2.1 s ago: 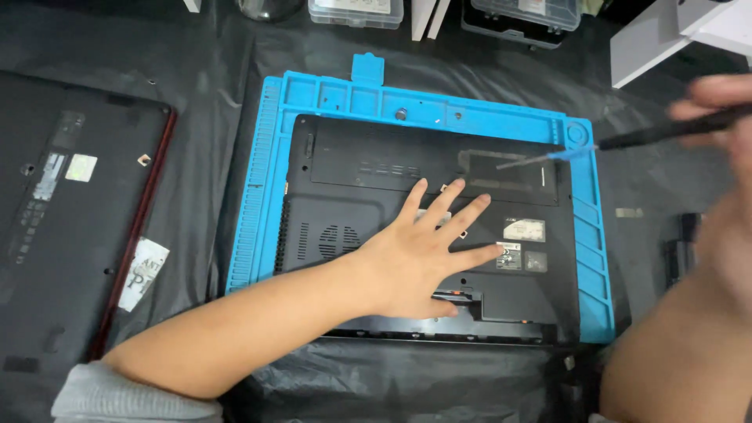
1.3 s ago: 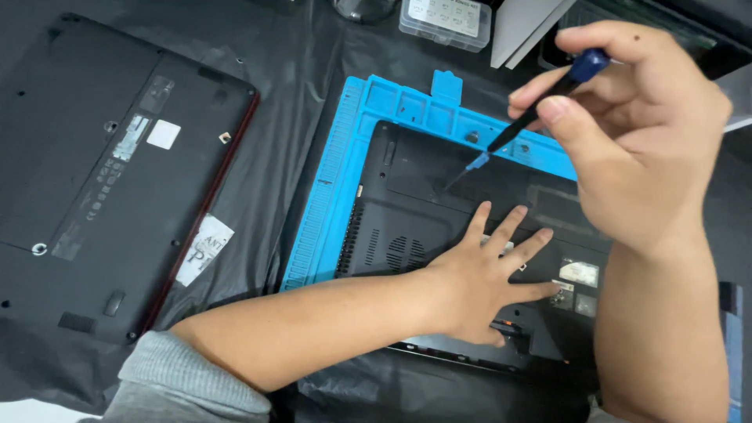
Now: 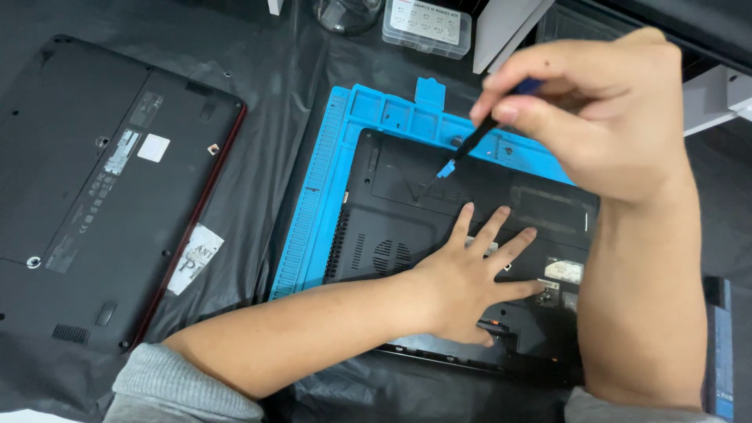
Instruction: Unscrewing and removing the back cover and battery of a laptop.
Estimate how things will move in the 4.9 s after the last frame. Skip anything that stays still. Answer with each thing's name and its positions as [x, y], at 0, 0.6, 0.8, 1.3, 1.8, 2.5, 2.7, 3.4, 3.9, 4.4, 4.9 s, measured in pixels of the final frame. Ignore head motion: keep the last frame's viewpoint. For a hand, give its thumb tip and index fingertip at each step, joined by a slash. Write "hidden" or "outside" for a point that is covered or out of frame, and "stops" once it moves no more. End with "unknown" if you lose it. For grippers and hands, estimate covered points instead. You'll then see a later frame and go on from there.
black and blue precision screwdriver: [475, 139] [477, 128] [476, 127] [469, 135] [462, 138] [456, 137] [459, 134] [451, 133] [457, 130] [543, 80] [550, 64]
left hand: [485, 346]/[542, 290] [477, 145]/[466, 126] [480, 142]/[491, 142] [461, 156]/[453, 144] [437, 126]/[432, 135] [426, 98]/[425, 121] [425, 97]/[424, 120] [424, 95]/[426, 117] [424, 95]/[427, 118] [428, 150]/[451, 145] [440, 137]/[435, 141]
right hand: [496, 95]/[492, 77] [492, 97]/[493, 68] [499, 98]/[494, 64] [473, 126]/[468, 70] [485, 110]/[474, 37] [477, 109]/[464, 46] [484, 107]/[478, 24] [458, 122]/[445, 44] [466, 108]/[459, 50] [589, 47]/[598, 37] [605, 34]/[621, 20]

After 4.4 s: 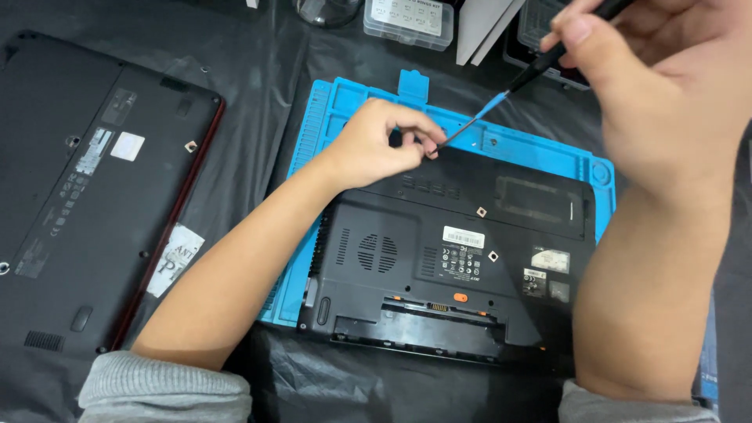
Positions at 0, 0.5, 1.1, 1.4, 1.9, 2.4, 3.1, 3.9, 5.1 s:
black and blue precision screwdriver: [531, 73] [539, 56] [545, 55] [580, 46] [612, 178] [601, 185] [583, 184] [557, 195] [607, 183]
black laptop back cover panel: [476, 187] [476, 187] [476, 187] [476, 187] [476, 187] [476, 187] [486, 181] [479, 179] [478, 158]
left hand: [419, 145]/[442, 140] [432, 132]/[427, 137] [386, 108]/[379, 104] [385, 105]/[379, 103] [407, 112]/[396, 110] [426, 145]/[418, 123] [438, 207]/[428, 166] [443, 210]/[428, 175] [399, 152]/[397, 144]
right hand: [578, 38]/[586, 28] [594, 25]/[610, 11] [603, 17]/[607, 15] [619, 46]/[630, 33] [535, 186]/[552, 153] [525, 231]/[526, 159] [492, 214]/[505, 172] [478, 228]/[489, 216] [517, 182]/[509, 161]

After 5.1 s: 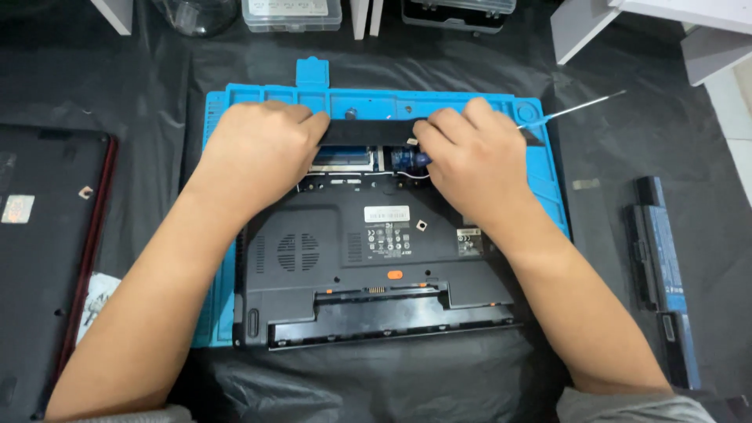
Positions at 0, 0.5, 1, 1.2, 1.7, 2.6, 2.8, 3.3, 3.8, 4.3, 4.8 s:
black and blue precision screwdriver: [517, 128] [531, 129] [492, 125] [480, 132] [497, 132] outside outside [739, 239] [284, 61] [194, 53] [187, 52]
black laptop back cover panel: [382, 133] [358, 121] [228, 200] [110, 208] [110, 194] [674, 259] [658, 259] [630, 267] stops
left hand: [310, 143]/[305, 136] [269, 152]/[276, 93] [175, 307]/[133, 217] [94, 329]/[16, 257] [118, 305]/[10, 261] [353, 322]/[373, 256] [348, 323]/[366, 255] [363, 319]/[381, 256] [373, 325]/[392, 263] [372, 334]/[398, 275] [374, 334]/[399, 273]
right hand: [435, 147]/[418, 128] [435, 139]/[426, 119] [394, 148]/[407, 138] [410, 141]/[419, 136] [434, 133]/[444, 132] [630, 323]/[732, 292] [614, 314]/[710, 297] [710, 225]/[701, 202] [296, 41]/[289, 36] [193, 19]/outside [179, 23]/outside

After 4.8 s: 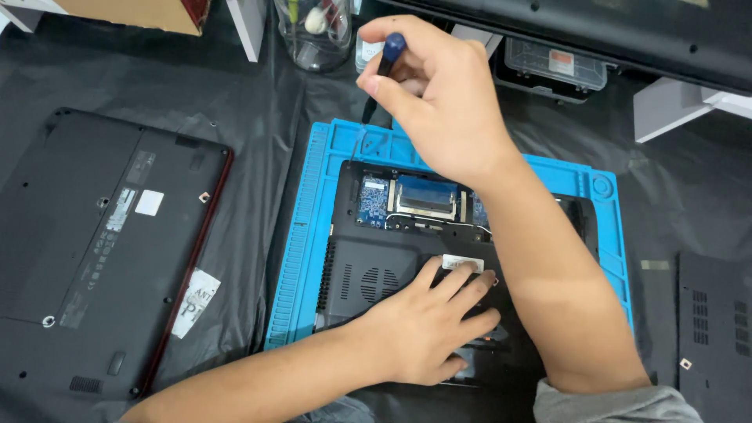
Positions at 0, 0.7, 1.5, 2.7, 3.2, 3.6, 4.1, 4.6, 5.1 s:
black and blue precision screwdriver: [371, 103] [364, 108] [357, 110] [356, 111] [355, 110] [358, 103] [359, 100] [359, 109] [356, 99]
left hand: [458, 370]/[491, 314] [459, 369]/[490, 314] [466, 368]/[486, 319] [363, 82]/[361, 75] [361, 106]/[362, 97] [365, 102]/[361, 94] [363, 105]/[368, 94] [365, 110]/[369, 101] [358, 105]/[369, 97]
right hand: [374, 83]/[370, 40] [365, 86]/[349, 13] [349, 84]/[343, 37] [352, 72]/[349, 45] [344, 79]/[344, 49] [355, 71]/[360, 61] [355, 65]/[353, 55] [345, 80]/[358, 57] [354, 70]/[351, 59]

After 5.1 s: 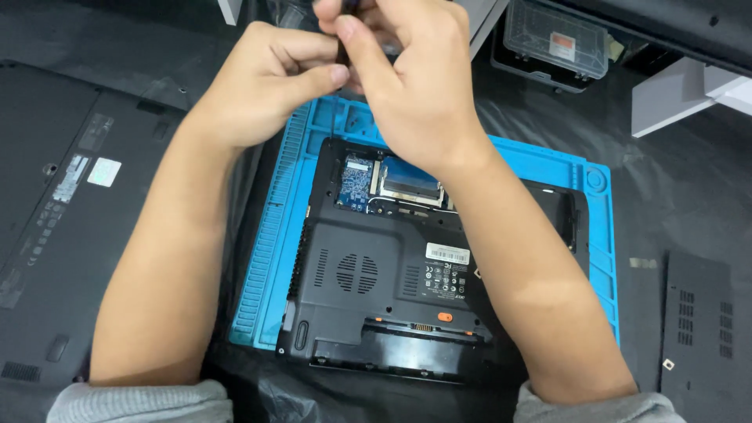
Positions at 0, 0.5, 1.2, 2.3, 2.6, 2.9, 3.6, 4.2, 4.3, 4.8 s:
left hand: [344, 74]/[357, 65] [339, 97]/[343, 78] [320, 147]/[340, 131] [319, 153]/[340, 135] [321, 153]/[340, 136] [320, 153]/[339, 136] [323, 142]/[333, 132] stops
right hand: [340, 28]/[337, 13] [322, 32]/[325, 5] [334, 25]/[341, 5] [333, 39]/outside [327, 30]/outside [339, 18]/outside [349, 12]/outside [337, 23]/[333, 10] [334, 24]/[333, 18] [339, 25]/[344, 1]

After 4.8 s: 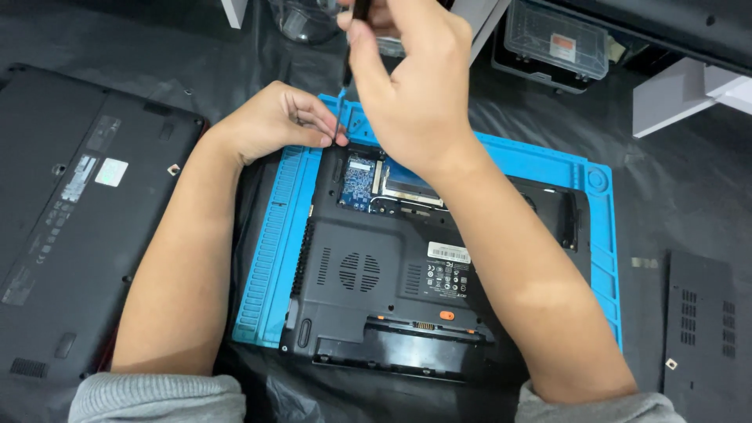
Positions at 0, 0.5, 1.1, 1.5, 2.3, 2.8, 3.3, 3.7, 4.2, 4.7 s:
black and blue precision screwdriver: [349, 68] [345, 70] [335, 71] [343, 65] [372, 55] [425, 49] [381, 65] [361, 69] [377, 78] [387, 94]
left hand: [327, 146]/[338, 136] [328, 147]/[338, 135] [329, 150]/[337, 136] [328, 150]/[338, 135] [335, 129]/[349, 109] [347, 133]/[352, 120] [343, 130]/[353, 108] [352, 142]/[352, 114] [353, 142]/[354, 113] [353, 94]/[374, 89]
right hand: [348, 34]/[353, 11] [338, 37]/[346, 16] [328, 46]/[327, 5] [352, 26]/[350, 9] [387, 11]/[376, 5] [474, 21]/[485, 41] [399, 32]/[394, 24] [367, 44]/[361, 22] [377, 41]/[389, 19] [390, 51]/[383, 19]

